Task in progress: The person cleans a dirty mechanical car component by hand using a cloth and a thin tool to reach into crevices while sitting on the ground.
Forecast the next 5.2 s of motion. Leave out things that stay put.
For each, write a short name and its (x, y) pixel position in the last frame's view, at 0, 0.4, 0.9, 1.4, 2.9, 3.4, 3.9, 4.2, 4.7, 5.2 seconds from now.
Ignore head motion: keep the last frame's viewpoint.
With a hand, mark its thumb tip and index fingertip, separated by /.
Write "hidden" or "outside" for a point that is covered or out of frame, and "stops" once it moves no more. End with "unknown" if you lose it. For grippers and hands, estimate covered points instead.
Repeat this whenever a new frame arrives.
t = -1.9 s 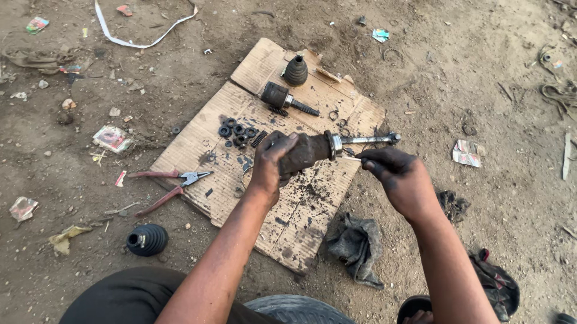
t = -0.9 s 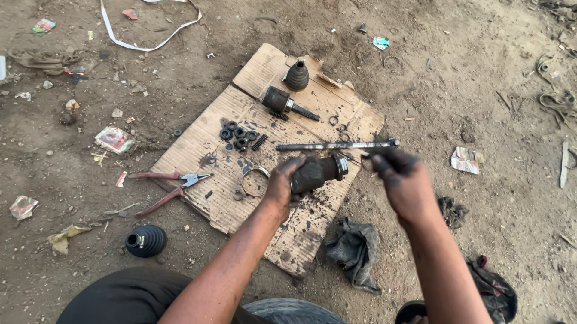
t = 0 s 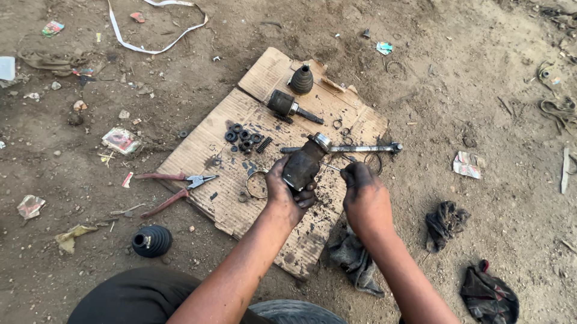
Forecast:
greasy dark CV joint housing with silver collar: (305, 163) (307, 164) (303, 167) (307, 171) (321, 173) (326, 169) (318, 167) (321, 170) (318, 166) (321, 171)
thin metal pick tool: (333, 167) (332, 172) (321, 174) (328, 171) (341, 172) (348, 163) (340, 166) (345, 165) (338, 173) (334, 175)
left hand: (284, 160)/(302, 160) (286, 160)/(310, 167) (282, 166)/(309, 172) (286, 173)/(304, 174) (304, 161)/(307, 161) (311, 161)/(304, 173) (307, 165)/(304, 172) (318, 168)/(308, 172) (317, 163)/(303, 164) (323, 166)/(313, 164)
right hand: (346, 173)/(349, 172) (348, 182)/(344, 190) (332, 183)/(325, 198) (335, 179)/(329, 193) (344, 177)/(348, 184) (347, 176)/(348, 193) (343, 184)/(341, 191) (345, 176)/(347, 200) (340, 176)/(342, 190) (344, 178)/(341, 190)

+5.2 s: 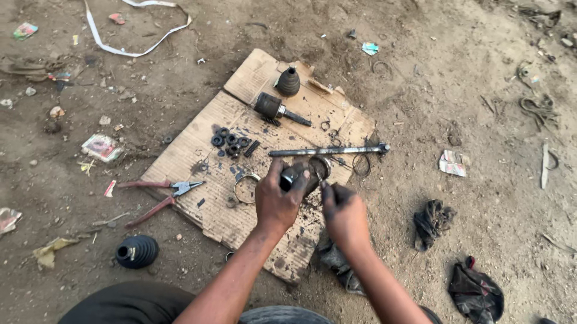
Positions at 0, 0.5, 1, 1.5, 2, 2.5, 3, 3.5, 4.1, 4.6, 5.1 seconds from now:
greasy dark CV joint housing with silver collar: (306, 175) (310, 177) (308, 180) (301, 178) (302, 183) (309, 172) (322, 177) (311, 162) stops
thin metal pick tool: (320, 178) (319, 177) (329, 169) (324, 173) (317, 185) (322, 182) (327, 175) (333, 166) (313, 176) (308, 183) (306, 183)
left hand: (308, 170)/(298, 168) (304, 168)/(297, 174) (289, 172)/(294, 172) (281, 169)/(295, 173) (283, 177)/(297, 177) (289, 165)/(303, 166) (295, 164)/(320, 171) (293, 157)/(296, 159) (294, 156)/(295, 156) (293, 163)/(299, 165) (291, 162)/(299, 166)
right hand: (330, 180)/(327, 193) (331, 184)/(334, 190) (332, 183)/(330, 196) (324, 185)/(326, 196) (324, 184)/(321, 197) (321, 188)/(315, 202) (350, 179)/(352, 169) (334, 180)/(333, 173) (319, 187)/(322, 192) (313, 187)/(314, 194) (310, 192)/(310, 198)

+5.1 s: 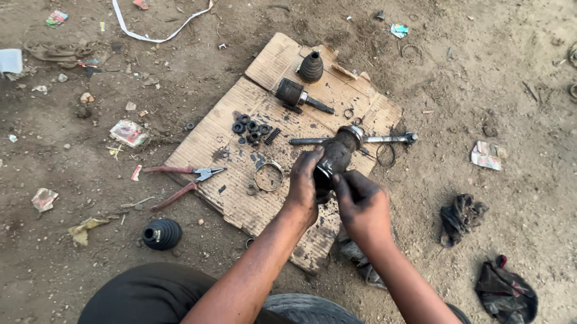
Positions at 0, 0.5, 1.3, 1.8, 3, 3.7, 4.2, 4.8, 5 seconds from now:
thin metal pick tool: (332, 174) (340, 169) (330, 175) (353, 166) (341, 173) (344, 165) stops
right hand: (336, 183)/(334, 189) (344, 178)/(341, 190) (341, 177)/(339, 182) (356, 175)/(351, 181) (345, 180)/(347, 180) (333, 190)/(330, 185) (348, 173)/(352, 178) (348, 173)/(348, 180) (349, 174)/(348, 184)

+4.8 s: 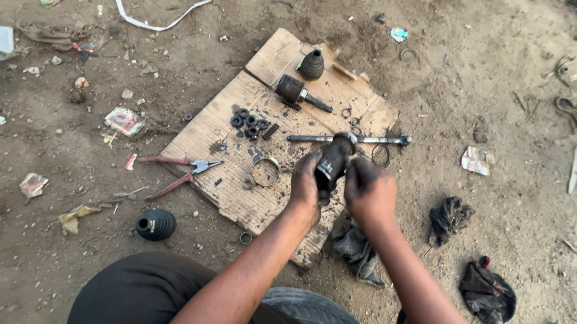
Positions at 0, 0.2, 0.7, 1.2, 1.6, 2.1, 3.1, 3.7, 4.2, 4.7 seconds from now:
greasy dark CV joint housing with silver collar: (334, 161) (331, 162) (329, 144) (334, 143) (334, 147) (336, 146) (330, 151) (325, 151) (328, 152) (322, 146)
thin metal pick tool: (346, 157) (345, 160) (343, 167) (342, 166) (347, 166) (345, 167) (342, 169) (338, 168) (346, 161) (335, 169)
left hand: (314, 153)/(320, 152) (314, 157)/(320, 157) (309, 138)/(316, 142) (316, 140)/(317, 147) (324, 147)/(319, 139) (321, 144)/(320, 146) (315, 144)/(316, 148) (310, 145)/(313, 148) (310, 145)/(325, 151) (302, 140)/(318, 151)
right hand: (346, 171)/(346, 178) (347, 172)/(346, 181) (348, 173)/(347, 186) (350, 177)/(347, 184) (353, 173)/(355, 185) (374, 166)/(363, 184) (343, 177)/(341, 191) (341, 176)/(340, 187) (352, 167)/(351, 176) (340, 177)/(339, 182)

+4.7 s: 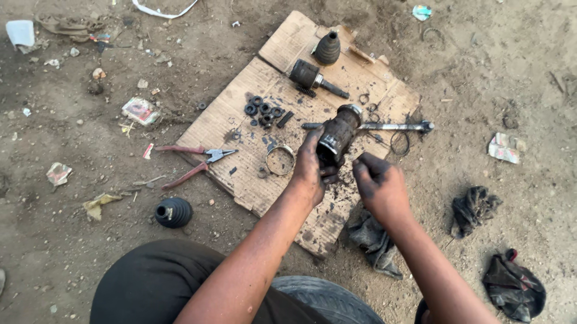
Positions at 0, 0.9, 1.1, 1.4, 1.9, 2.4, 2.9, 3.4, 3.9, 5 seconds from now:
greasy dark CV joint housing with silver collar: (338, 134) (339, 137) (340, 138) (339, 137) (333, 136) (333, 139) (346, 148) (351, 148) stops
thin metal pick tool: (351, 158) (351, 157) (356, 154) (355, 153) (383, 156) (367, 175) (363, 171) (361, 172) stops
left hand: (316, 129)/(333, 139) (319, 129)/(332, 138) (321, 131)/(336, 145) (319, 129)/(335, 144) (316, 128)/(330, 142) (313, 135)/(327, 145) (327, 139)/(340, 151) (330, 141)/(346, 152) (327, 144)/(348, 158) (331, 142)/(349, 158)
right hand: (357, 167)/(355, 171) (358, 166)/(358, 169) (361, 162)/(361, 163) (361, 163)/(362, 169) (387, 169)/(383, 184) (368, 179)/(365, 187) (365, 179)/(364, 186) (368, 178)/(361, 188) (371, 177)/(369, 192) (364, 180)/(363, 192)

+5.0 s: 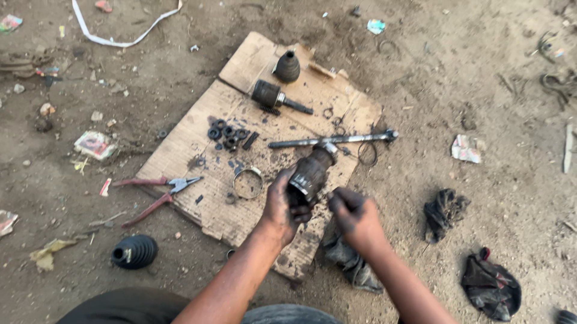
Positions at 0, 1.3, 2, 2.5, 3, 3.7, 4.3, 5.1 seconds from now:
greasy dark CV joint housing with silver collar: (312, 172) (312, 175) (312, 178) (315, 174) (309, 171) (317, 175) (324, 177) (321, 179)
thin metal pick tool: (325, 193) (324, 192) (332, 183) (341, 172) (344, 188) (337, 177) hidden hidden
left hand: (290, 164)/(311, 178) (287, 170)/(306, 177) (287, 169)/(316, 177) (287, 167)/(315, 176) (284, 166)/(311, 170) (297, 169)/(307, 173) (297, 169)/(322, 174) (297, 173)/(319, 178)
right hand: (328, 198)/(330, 210) (324, 196)/(325, 196) (336, 191)/(335, 199) (348, 185)/(345, 175) (351, 192)/(364, 195) (343, 183)/(343, 182) (348, 183)/(349, 185) (344, 186)/(344, 186)

